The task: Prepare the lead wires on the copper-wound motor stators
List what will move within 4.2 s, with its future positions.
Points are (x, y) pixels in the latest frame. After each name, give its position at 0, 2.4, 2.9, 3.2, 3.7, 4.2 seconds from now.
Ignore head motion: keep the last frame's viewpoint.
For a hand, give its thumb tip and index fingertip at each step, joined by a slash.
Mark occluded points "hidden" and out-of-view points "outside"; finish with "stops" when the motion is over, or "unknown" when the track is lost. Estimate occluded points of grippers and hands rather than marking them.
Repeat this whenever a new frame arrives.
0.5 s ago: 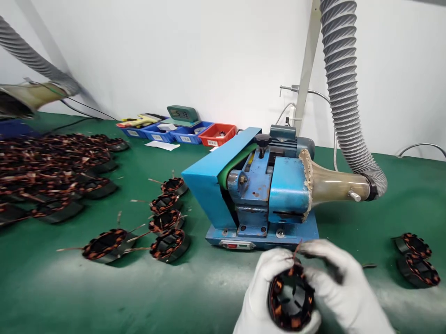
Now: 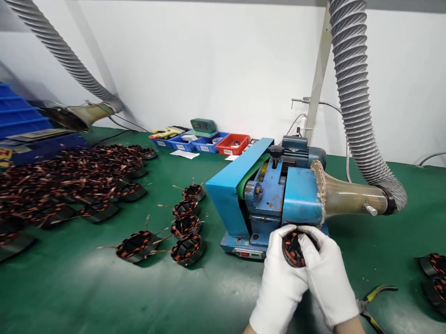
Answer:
copper-wound motor stator: (297, 249) hidden (316, 320) (325, 329) (315, 326) (301, 254)
right hand: (300, 233)/(290, 232) (383, 263)/(371, 258) outside/(333, 304) (377, 271)/(369, 275) (358, 241)/(352, 237) (304, 239)/(296, 233)

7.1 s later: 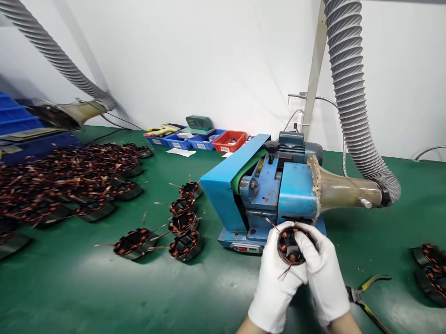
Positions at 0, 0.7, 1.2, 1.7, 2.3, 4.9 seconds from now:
copper-wound motor stator: (293, 246) (297, 246) (301, 300) (299, 284) (297, 268) hidden
left hand: (311, 254)/(294, 229) (315, 254)/(298, 228) (302, 286)/(300, 265) unknown
right hand: (298, 233)/(290, 227) (300, 232)/(293, 226) (312, 287)/(304, 267) (352, 263)/(337, 250) (298, 251)/(295, 240) (316, 321)/outside

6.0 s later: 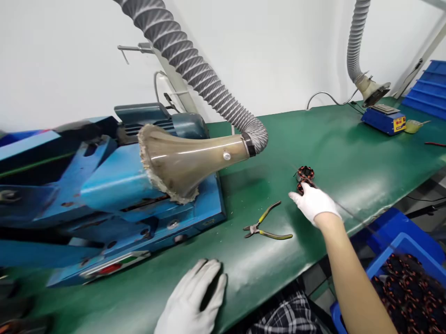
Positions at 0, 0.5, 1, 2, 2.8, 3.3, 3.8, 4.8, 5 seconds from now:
copper-wound motor stator: (304, 186) (228, 274) (204, 300) (206, 314) (209, 304) (203, 298) (195, 293) (187, 264) (182, 241)
left hand: (218, 286)/(220, 267) (188, 332)/(175, 271) (183, 326)/(171, 297) outside/(168, 298) (167, 286)/(189, 278) unknown
right hand: (294, 191)/(301, 188) (210, 314)/(221, 285) (175, 267)/(180, 262) (212, 232)/(210, 232) (160, 276)/(167, 272) (153, 274)/(165, 280) (135, 297)/(162, 254) (137, 254)/(141, 249) (139, 237)/(140, 241)

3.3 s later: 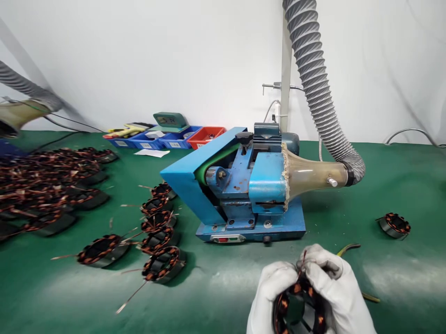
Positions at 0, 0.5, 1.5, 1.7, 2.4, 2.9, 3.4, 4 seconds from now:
copper-wound motor stator: (300, 308) (292, 295) (282, 261) (279, 236) (289, 282) (288, 307) (287, 324) (280, 237)
right hand: (305, 268)/(307, 278) (284, 280)/(292, 248) (272, 237)/(264, 232) (270, 223)/(263, 225) (274, 268)/(272, 249) (273, 290)/(259, 257) (296, 266)/(289, 290) (263, 224)/(259, 220)

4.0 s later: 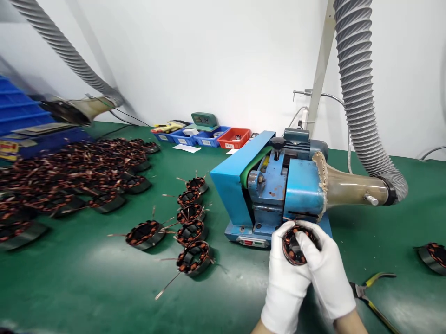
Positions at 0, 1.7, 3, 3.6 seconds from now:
copper-wound motor stator: (299, 245) (297, 310) (319, 315) (303, 263)
left hand: (308, 245)/(292, 228) (275, 281)/(311, 287) (331, 333)/(313, 264) (319, 276)/(301, 238)
right hand: (298, 232)/(291, 226) (354, 258)/(353, 252) (342, 272)/(330, 255) (302, 255)/(299, 240)

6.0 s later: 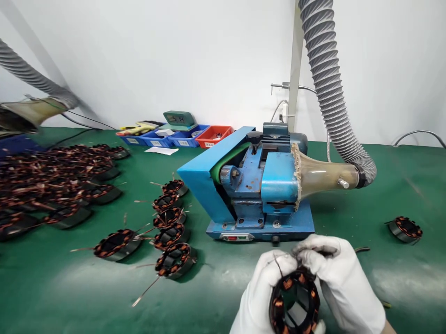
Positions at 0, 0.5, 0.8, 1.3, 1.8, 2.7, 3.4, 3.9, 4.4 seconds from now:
copper-wound motor stator: (294, 303) (280, 250) (279, 230) (284, 263) (290, 300) (280, 252) (282, 249) (297, 303) (292, 333)
right hand: (296, 256)/(299, 254) (278, 237)/(275, 229) (281, 218)/(276, 215) (287, 241)/(280, 239) (295, 291)/(299, 287) (277, 235)/(278, 226) (282, 232)/(279, 228) (307, 292)/(295, 281) outside

